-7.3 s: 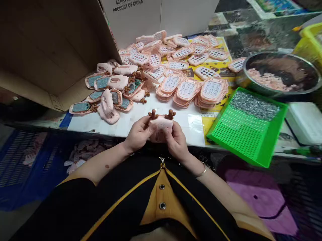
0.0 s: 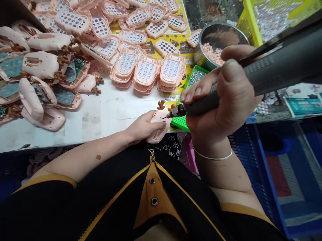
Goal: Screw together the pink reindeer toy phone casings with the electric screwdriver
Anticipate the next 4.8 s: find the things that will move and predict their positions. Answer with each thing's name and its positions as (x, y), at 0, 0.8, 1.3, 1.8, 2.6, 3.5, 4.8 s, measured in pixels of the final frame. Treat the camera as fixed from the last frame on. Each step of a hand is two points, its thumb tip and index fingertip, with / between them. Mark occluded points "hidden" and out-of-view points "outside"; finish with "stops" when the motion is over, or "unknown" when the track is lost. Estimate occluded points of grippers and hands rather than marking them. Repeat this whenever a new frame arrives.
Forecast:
pink reindeer toy phone: (158, 126) (155, 132) (157, 129) (160, 117) (156, 114) stops
dark grey electric screwdriver: (257, 75) (262, 106) (267, 130) (289, 92) (284, 88) (259, 138) (276, 84)
left hand: (168, 125)/(166, 118) (168, 126)/(164, 125) (167, 122)/(167, 121) (168, 115)/(162, 103) (163, 110)/(158, 99) stops

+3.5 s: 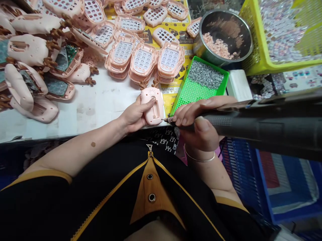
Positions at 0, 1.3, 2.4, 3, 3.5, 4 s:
dark grey electric screwdriver: (254, 120) (274, 70) (232, 130) (218, 127) (239, 138) hidden
right hand: (195, 123)/(204, 113) (223, 73)/(226, 69) (168, 134)/(179, 123) (152, 131)/(162, 126) (160, 135)/(171, 123) unknown

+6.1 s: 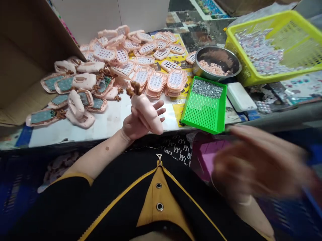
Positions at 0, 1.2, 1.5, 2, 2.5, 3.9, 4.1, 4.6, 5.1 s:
pink reindeer toy phone: (147, 112) (115, 136) (72, 157) hidden hidden hidden hidden hidden hidden
pink antlered back casing with circuit board: (79, 102) (79, 102) (79, 102) (81, 110) (96, 123) (119, 128) (119, 127) (124, 127) (124, 113)
pink front casing with white keypad: (141, 78) (141, 78) (141, 78) (141, 78) (141, 78) (139, 121) (137, 121) (138, 123) (131, 112)
left hand: (137, 104)/(154, 103) (109, 121)/(119, 123) (69, 141)/(74, 139) (65, 123)/(65, 124) unknown

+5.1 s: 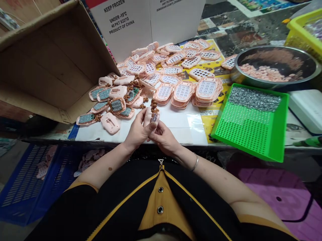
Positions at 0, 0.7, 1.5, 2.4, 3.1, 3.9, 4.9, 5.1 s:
pink antlered back casing with circuit board: (148, 119) (153, 134) (151, 126) (160, 130) (164, 129) (162, 128) (159, 130) (158, 129)
pink front casing with white keypad: (155, 119) (159, 133) (152, 123) (159, 128) (165, 126) (163, 126) (161, 128) (159, 128)
left hand: (156, 122)/(151, 109) (152, 124)/(159, 121) (159, 132)/(157, 122) (150, 130)/(151, 122) (164, 137)/(166, 121) (166, 133)/(167, 129) (167, 137)/(165, 129) (165, 137)/(163, 127)
right hand: (147, 134)/(146, 119) (160, 142)/(149, 138) (153, 138)/(153, 130) (157, 142)/(158, 125) (161, 136)/(161, 128) (158, 130)/(157, 125) (164, 131)/(165, 132) (163, 132)/(164, 127)

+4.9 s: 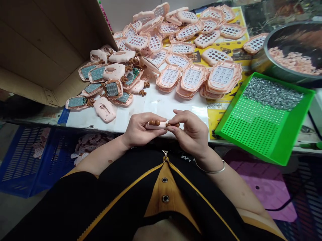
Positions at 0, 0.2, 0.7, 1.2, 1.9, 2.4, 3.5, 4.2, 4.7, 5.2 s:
pink antlered back casing with circuit board: (161, 126) (160, 125) (145, 122) (145, 117) (173, 111) (175, 106) (168, 121) (158, 106) (151, 104) (191, 121)
pink front casing with white keypad: (162, 123) (161, 122) (147, 119) (147, 116) (172, 107) (174, 101) (167, 118) (161, 109) (156, 101) hidden
left hand: (167, 132)/(166, 123) (165, 132)/(164, 121) (153, 128)/(152, 118) (145, 119)/(148, 105) (174, 117)/(175, 102) (173, 114)/(170, 100) (162, 126)/(167, 117) (155, 108)/(161, 106) (144, 102)/(161, 99) (198, 109)/(204, 113)
right hand: (165, 126)/(167, 127) (165, 127)/(166, 121) (153, 125)/(147, 119) (148, 129)/(149, 114) (169, 118)/(165, 112) (178, 110)/(173, 105) (168, 124)/(170, 114) (173, 116)/(178, 107) (146, 121)/(152, 127) unknown

